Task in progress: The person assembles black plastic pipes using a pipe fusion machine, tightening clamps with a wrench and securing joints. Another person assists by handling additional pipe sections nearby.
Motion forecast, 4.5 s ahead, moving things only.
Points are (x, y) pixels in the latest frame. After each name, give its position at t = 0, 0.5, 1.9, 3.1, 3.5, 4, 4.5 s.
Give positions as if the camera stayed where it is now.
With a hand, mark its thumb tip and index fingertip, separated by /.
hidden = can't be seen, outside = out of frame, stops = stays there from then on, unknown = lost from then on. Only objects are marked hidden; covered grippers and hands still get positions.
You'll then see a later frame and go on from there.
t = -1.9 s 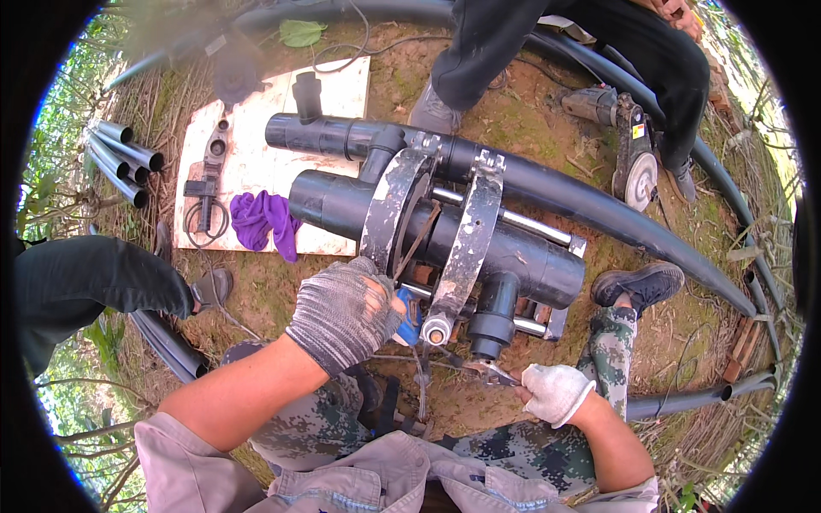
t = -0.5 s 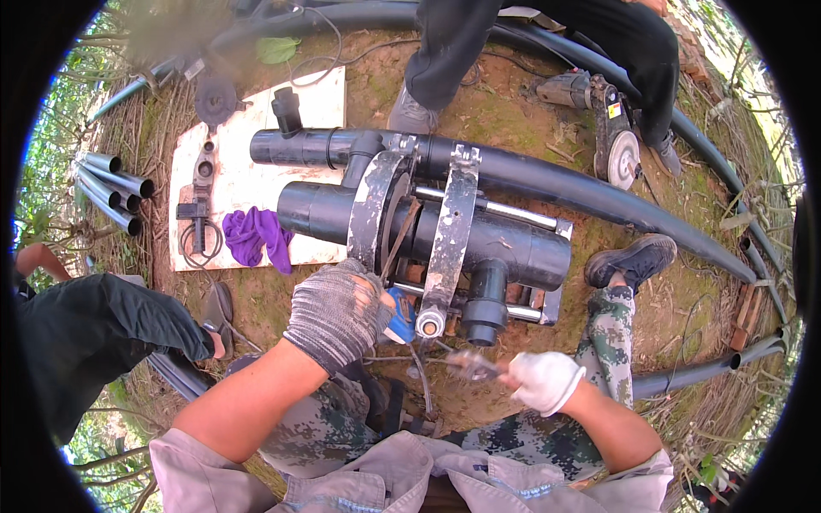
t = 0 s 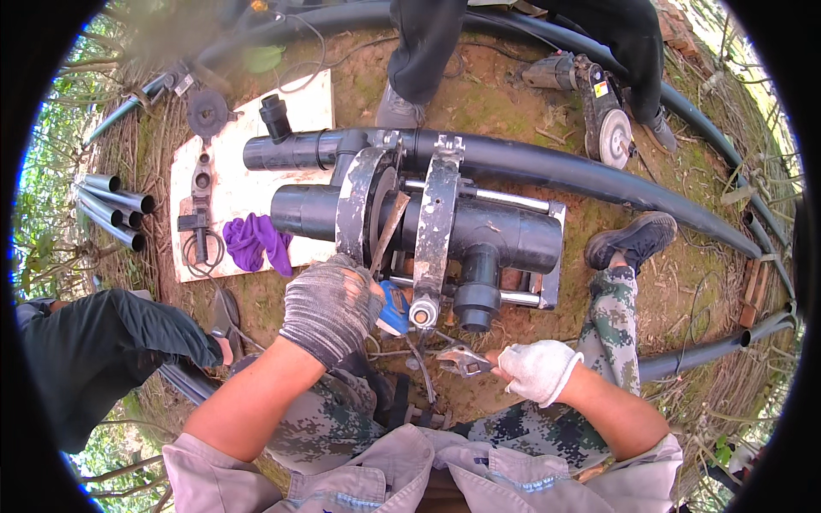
adjustable wrench: (485, 366) (492, 359) (498, 352) hidden hidden (481, 363) (481, 363)
blue tape measure with steel ruler: (391, 309) (394, 310) (396, 315) (410, 310) (400, 315) (402, 428) (401, 442)
left hand: (373, 289)/(357, 292) (379, 286)/(362, 289) (382, 290)/(369, 295) (396, 289)/(387, 285) (388, 292)/(377, 284) (387, 361)/(396, 382) (433, 399)/(425, 409)
right hand: (502, 369)/(501, 359) (506, 364)/(510, 358) (513, 364)/(509, 351) (501, 385)/(496, 371) (482, 393)/(474, 380) (459, 376)/(457, 338) (493, 331)/(460, 328)

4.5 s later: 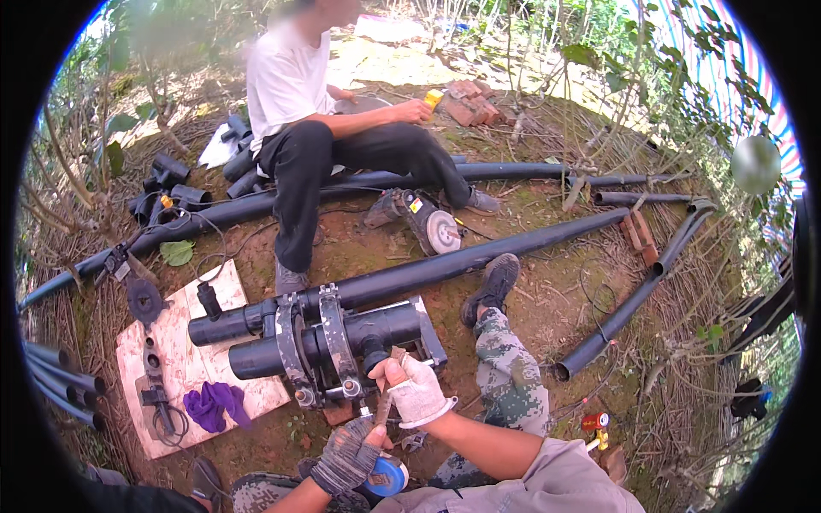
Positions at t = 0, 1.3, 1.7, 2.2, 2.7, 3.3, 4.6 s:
blue tape measure with steel ruler: (384, 476) (415, 492) (355, 472) (336, 433) (354, 426) (357, 419) (356, 418)
left hand: (383, 429)/(387, 448) (408, 443)/(413, 447) (336, 416)/(350, 432) (312, 395)/(315, 417) (332, 405)/(329, 420) (333, 400)/(334, 416) (333, 402)/(333, 414)
right hand: (386, 362)/(373, 377) (417, 390)/(398, 404) (441, 336)/(431, 341) (371, 296)/(371, 290) (368, 286)/(368, 276) stops

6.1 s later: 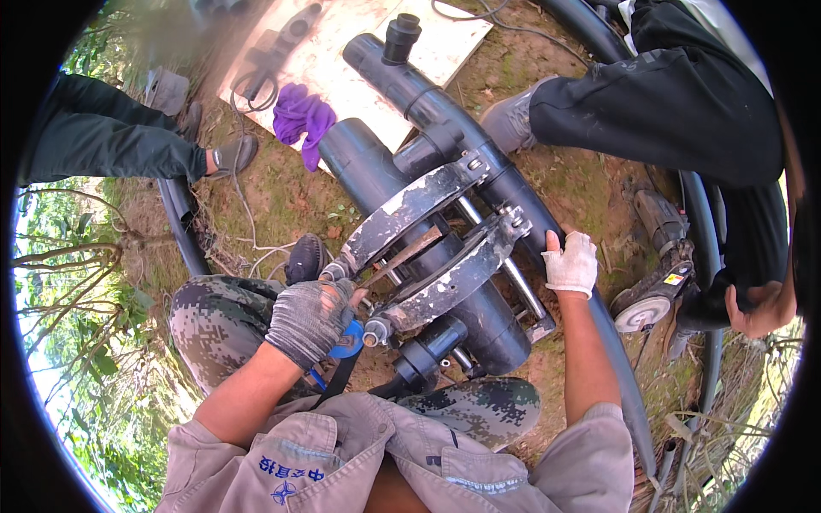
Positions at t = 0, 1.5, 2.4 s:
adjustable wrench: hidden (407, 330) (431, 354)
blue tape measure with steel ruler: (346, 339) (281, 195) (343, 281)
left hand: (360, 296)/(340, 299) (269, 122)/(284, 147) (385, 252)/(367, 263)
right hand: (550, 236)/(567, 229) (420, 346)/(423, 341) (417, 388)/(434, 389)

